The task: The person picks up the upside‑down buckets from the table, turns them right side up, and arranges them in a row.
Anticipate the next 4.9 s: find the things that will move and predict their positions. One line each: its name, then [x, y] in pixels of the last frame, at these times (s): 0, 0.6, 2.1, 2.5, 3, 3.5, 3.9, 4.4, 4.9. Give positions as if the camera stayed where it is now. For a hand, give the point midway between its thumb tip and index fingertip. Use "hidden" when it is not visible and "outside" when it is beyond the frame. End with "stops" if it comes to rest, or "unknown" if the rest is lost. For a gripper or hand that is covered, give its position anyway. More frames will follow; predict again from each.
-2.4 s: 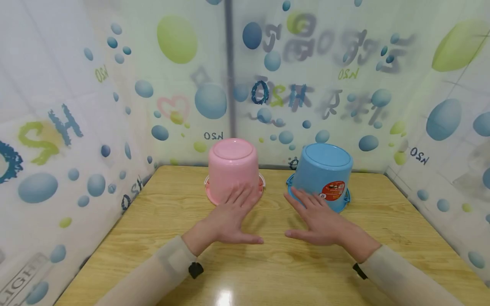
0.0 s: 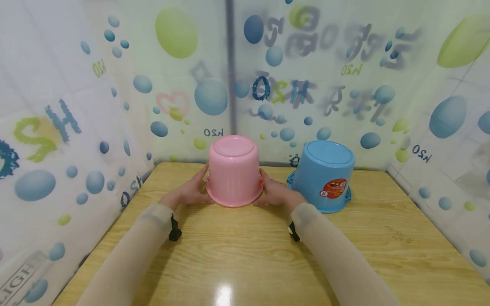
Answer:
pink plastic bucket: [234, 171] [233, 169] [231, 161] [231, 155] [230, 160] [230, 174] [230, 170] stops
left hand: [208, 181] [207, 178] [201, 173] [200, 164] [199, 161] [199, 162] [198, 161] [193, 166] [193, 170]
right hand: [252, 184] [251, 180] [254, 174] [255, 169] [256, 165] [256, 163] [257, 161] [259, 167] [262, 169]

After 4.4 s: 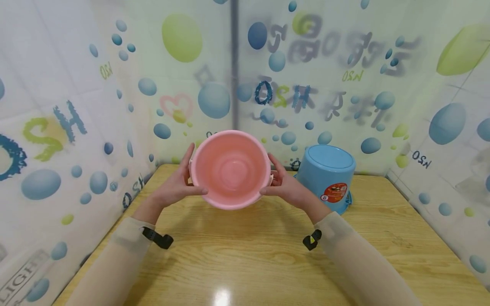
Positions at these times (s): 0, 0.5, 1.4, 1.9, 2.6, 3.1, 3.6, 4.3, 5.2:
left hand: [196, 167] [196, 172] [201, 161] [201, 157] [203, 157] [201, 155] [199, 153] [191, 152] [195, 154]
right hand: [261, 170] [264, 171] [267, 161] [267, 157] [262, 157] [259, 152] [257, 150] [257, 147] [266, 164]

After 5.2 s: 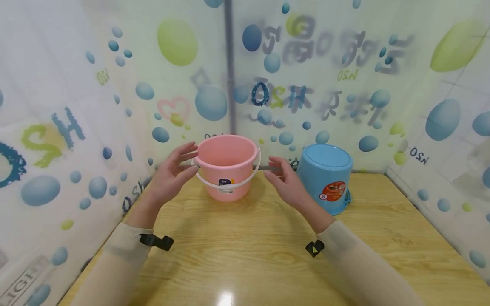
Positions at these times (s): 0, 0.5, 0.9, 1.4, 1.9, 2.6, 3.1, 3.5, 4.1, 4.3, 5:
left hand: [192, 156] [220, 176] [244, 199] [262, 217] [276, 227] [288, 211] [290, 193] [289, 190] [294, 188] stops
right hand: [263, 164] [271, 185] [280, 196] [289, 210] [307, 216] [339, 210] [340, 206] [337, 204] [336, 203] [336, 203] [339, 195]

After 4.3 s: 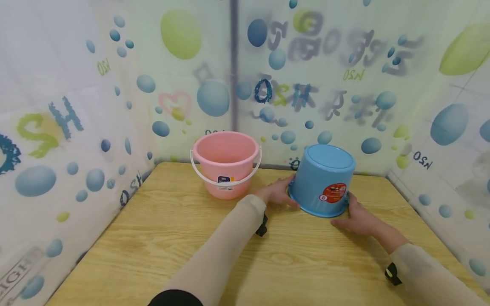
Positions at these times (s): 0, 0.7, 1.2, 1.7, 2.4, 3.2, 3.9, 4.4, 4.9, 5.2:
blue plastic bucket: [323, 180] [323, 175] [325, 171] [324, 162] [325, 180] [322, 180] [317, 176] [317, 179] [315, 184] [314, 186]
left hand: [293, 188] [293, 185] [293, 181] [293, 171] [293, 170] [287, 172] [280, 163] stops
right hand: [336, 205] [340, 197] [345, 193] [347, 186] [349, 184] [349, 179] [349, 179] [349, 177] [347, 176] [345, 176]

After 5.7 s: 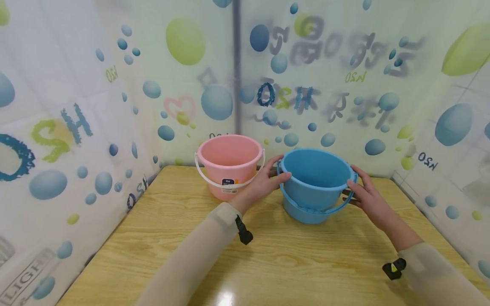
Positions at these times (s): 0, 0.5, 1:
left hand: [282, 164] [284, 158] [284, 154]

